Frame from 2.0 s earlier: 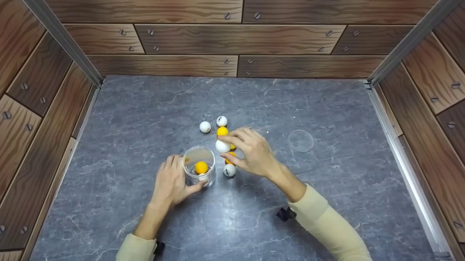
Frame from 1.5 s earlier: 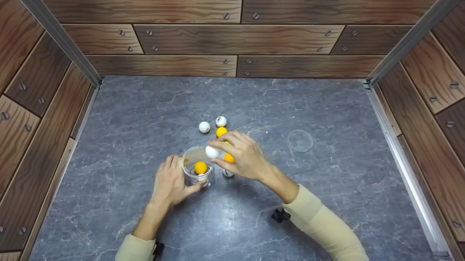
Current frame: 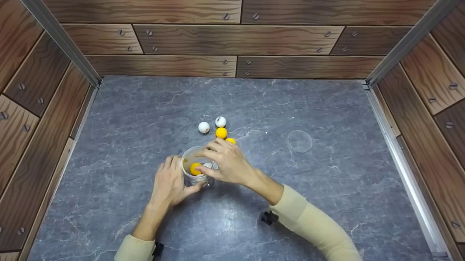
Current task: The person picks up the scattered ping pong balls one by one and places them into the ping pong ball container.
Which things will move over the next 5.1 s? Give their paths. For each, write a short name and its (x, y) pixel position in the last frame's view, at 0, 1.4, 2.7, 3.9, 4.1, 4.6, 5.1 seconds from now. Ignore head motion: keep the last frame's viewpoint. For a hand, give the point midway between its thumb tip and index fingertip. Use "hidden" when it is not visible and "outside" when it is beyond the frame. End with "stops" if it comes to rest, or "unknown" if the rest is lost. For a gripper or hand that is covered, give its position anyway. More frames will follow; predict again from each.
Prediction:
right hand: (204, 165) (231, 165) (235, 173) (235, 176) (235, 176) (236, 175) (238, 170)

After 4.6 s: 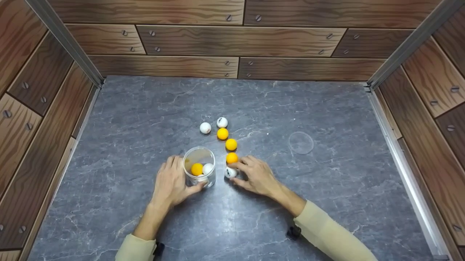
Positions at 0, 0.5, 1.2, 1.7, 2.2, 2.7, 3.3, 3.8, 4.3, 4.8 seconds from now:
white ping pong ball with logo: (231, 172) (233, 166) (232, 159) (228, 151) (215, 153) (205, 158) (195, 172) stops
right hand: (237, 175) (239, 170) (239, 163) (235, 157) (223, 158) (213, 161) (209, 162) (215, 160) (221, 158) (227, 155)

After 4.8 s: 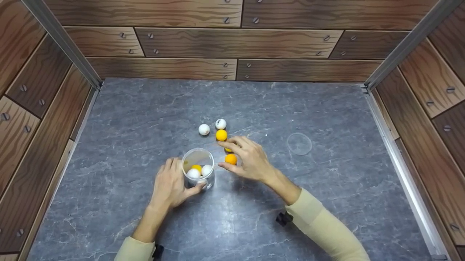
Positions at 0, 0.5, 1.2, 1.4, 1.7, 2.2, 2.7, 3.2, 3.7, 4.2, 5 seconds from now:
orange ping pong ball: (231, 159) (231, 159) (231, 159) (231, 159) (231, 159) (231, 160) (230, 161) (232, 160) (233, 157) (230, 153) (225, 150)
right hand: (226, 157) (231, 159) (236, 161) (236, 161) (236, 162) (236, 164) (236, 164) (237, 163) (238, 160) (236, 157) (231, 154)

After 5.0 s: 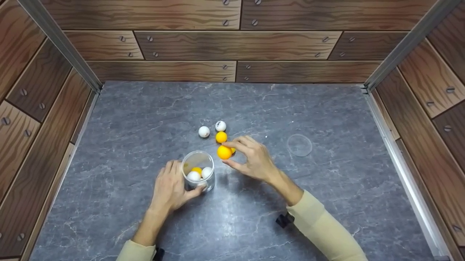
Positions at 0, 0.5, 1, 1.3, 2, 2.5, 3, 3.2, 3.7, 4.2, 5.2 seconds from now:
orange ping pong ball: (225, 152) (220, 153) (215, 155) (210, 157) (199, 162) (197, 162) (200, 166) stops
right hand: (231, 156) (226, 157) (221, 160) (217, 161) (206, 166) (205, 165) (205, 165) (206, 166) (214, 158) (223, 155) (234, 151)

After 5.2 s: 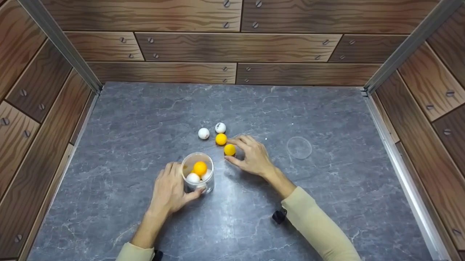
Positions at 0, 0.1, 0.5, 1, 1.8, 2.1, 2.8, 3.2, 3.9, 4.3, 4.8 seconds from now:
yellow-orange ping pong ball: (230, 150) (230, 150) (230, 150) (230, 150) (230, 150) (231, 149) (231, 149) (229, 149) (222, 149) (218, 149) (213, 149)
right hand: (233, 153) (233, 153) (234, 152) (234, 152) (234, 153) (235, 153) (235, 153) (233, 153) (227, 153) (224, 153) (218, 153)

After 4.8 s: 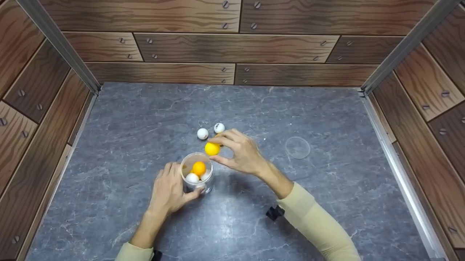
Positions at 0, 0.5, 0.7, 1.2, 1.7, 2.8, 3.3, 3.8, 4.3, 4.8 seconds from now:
yellow-orange ping pong ball: (212, 149) (204, 154) (201, 157) (198, 162) (196, 165) (204, 180) stops
right hand: (217, 153) (209, 159) (207, 162) (203, 167) (200, 170) (202, 167) (209, 159) (216, 151) (223, 147) (225, 146)

